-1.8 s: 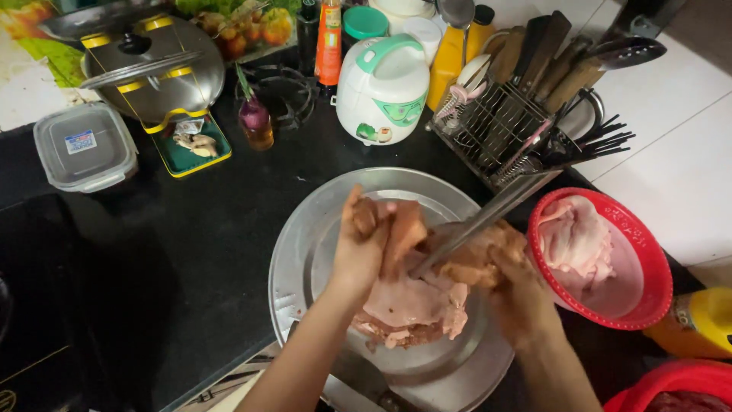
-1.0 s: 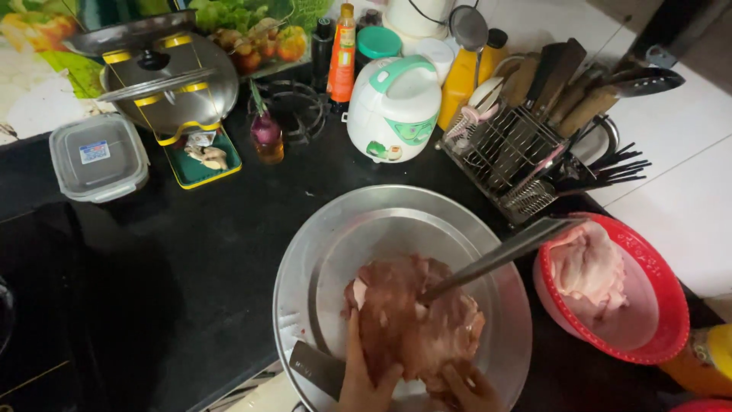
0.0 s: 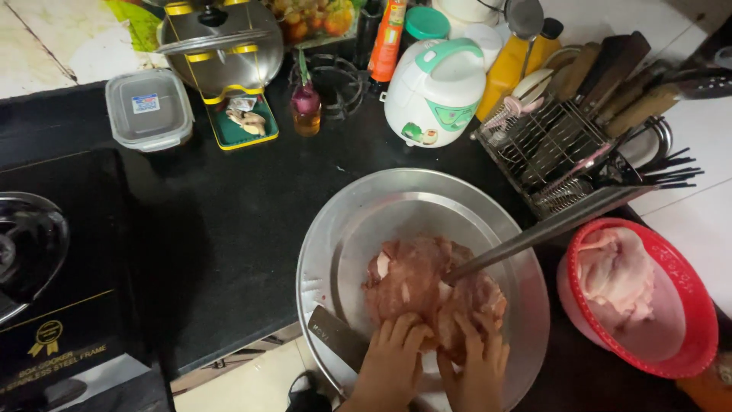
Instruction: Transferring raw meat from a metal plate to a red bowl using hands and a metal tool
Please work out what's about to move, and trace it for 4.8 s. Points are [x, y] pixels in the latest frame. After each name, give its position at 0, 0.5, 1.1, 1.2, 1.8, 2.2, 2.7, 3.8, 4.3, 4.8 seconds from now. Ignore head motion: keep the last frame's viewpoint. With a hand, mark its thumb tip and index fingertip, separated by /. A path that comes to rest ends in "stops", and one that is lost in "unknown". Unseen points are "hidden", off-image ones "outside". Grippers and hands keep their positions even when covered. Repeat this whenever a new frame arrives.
wide two-lobed slice of marinated meat: [435, 293] [436, 294] [433, 294] [435, 290] [432, 294] [427, 299] [429, 294] [451, 317] [436, 306] [436, 306]
left hand: [416, 361]/[429, 334] [399, 301]/[396, 283] [396, 281]/[390, 254] [396, 277]/[388, 253] [403, 262]/[390, 244] [388, 295]/[379, 271] [335, 317]/[339, 308] [430, 333]/[452, 302] [403, 292]/[402, 279] unknown
right hand: [442, 352]/[459, 317] [455, 343]/[474, 319] [469, 337]/[474, 324] [439, 353]/[443, 327] [442, 325]/[459, 284] [479, 326]/[476, 295] outside outside outside outside

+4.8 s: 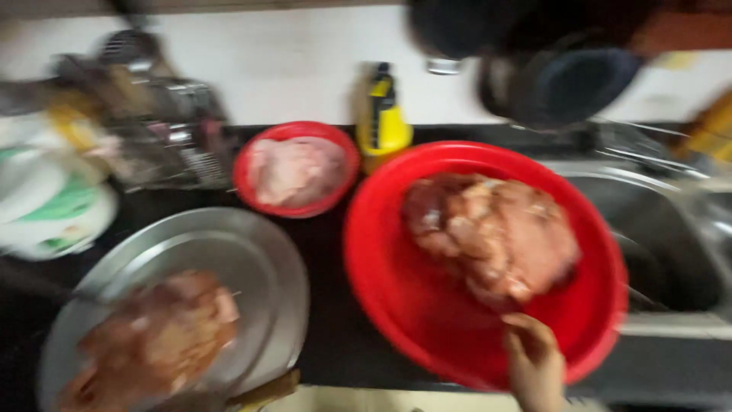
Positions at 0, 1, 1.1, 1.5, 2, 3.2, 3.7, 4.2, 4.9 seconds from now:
wide two-lobed slice of marinated meat: [154, 341] [139, 341] [135, 342] [85, 320] [113, 243] [202, 247] stops
thin ragged slice of raw meat: [535, 235] hidden hidden hidden hidden [507, 219] [515, 211] [526, 160] [425, 274]
right hand: [509, 332]/[507, 320] [180, 352]/[151, 322] [182, 341]/[164, 321] [148, 272]/[146, 254] [146, 239]/[144, 228] [506, 215]/[532, 201] [514, 208]/[534, 194] [536, 153]/[518, 135] [423, 275]/[421, 264]

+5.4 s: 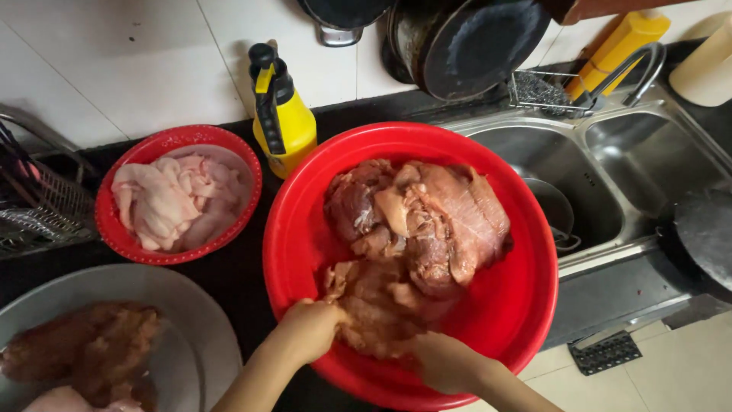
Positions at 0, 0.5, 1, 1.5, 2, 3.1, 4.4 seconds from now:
smooth pink slice of raw meat: [467, 212] [467, 212] [460, 206] [441, 221] [429, 306] [429, 306] hidden
dark red slab of raw meat: hidden hidden hidden hidden [433, 218] [433, 235] [423, 303]
left hand: [326, 329]/[351, 326] [334, 294]/[346, 271] [337, 293]/[340, 269] stops
right hand: [423, 359]/[388, 357] [456, 257]/[449, 250] [401, 206]/[399, 189] [395, 252]/[407, 216] [450, 252]/[447, 227] [445, 235]/[458, 224] [427, 255]/[455, 210]

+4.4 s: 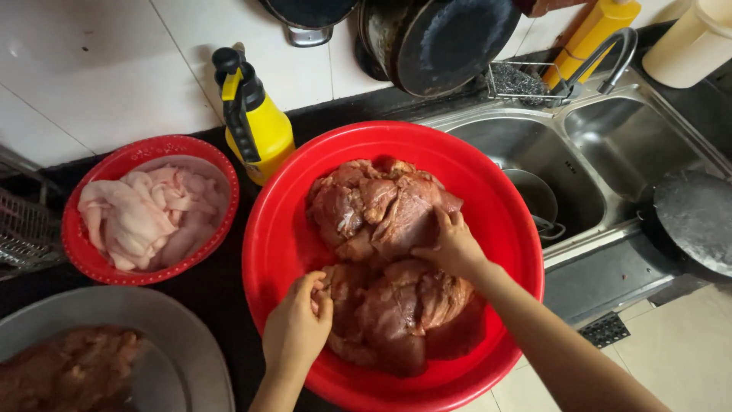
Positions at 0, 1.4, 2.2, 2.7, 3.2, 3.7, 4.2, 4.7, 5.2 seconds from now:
broad rounded slice of raw meat: [412, 215] [305, 232] [404, 314] [404, 314] hidden hidden hidden hidden hidden
marbled slice of raw meat: hidden hidden [423, 244] [431, 230] [381, 320] stops
thick reddish slice of raw meat: hidden [406, 225] [406, 225] [406, 225] [406, 225] [416, 204] [431, 208] [519, 196] [384, 303]
left hand: [324, 299]/[323, 277] [295, 297]/[277, 271] [305, 294]/[291, 269] [305, 295]/[296, 276] [303, 291]/[294, 269] [298, 294]/[292, 268] stops
right hand: [413, 253]/[439, 205] [350, 190]/[347, 186] [444, 246]/[455, 244] [470, 204]/[445, 192] [395, 302]/[376, 284] [375, 234]/[399, 177] [428, 180]/[434, 183] [532, 168]/[545, 176] [415, 291]/[404, 291]

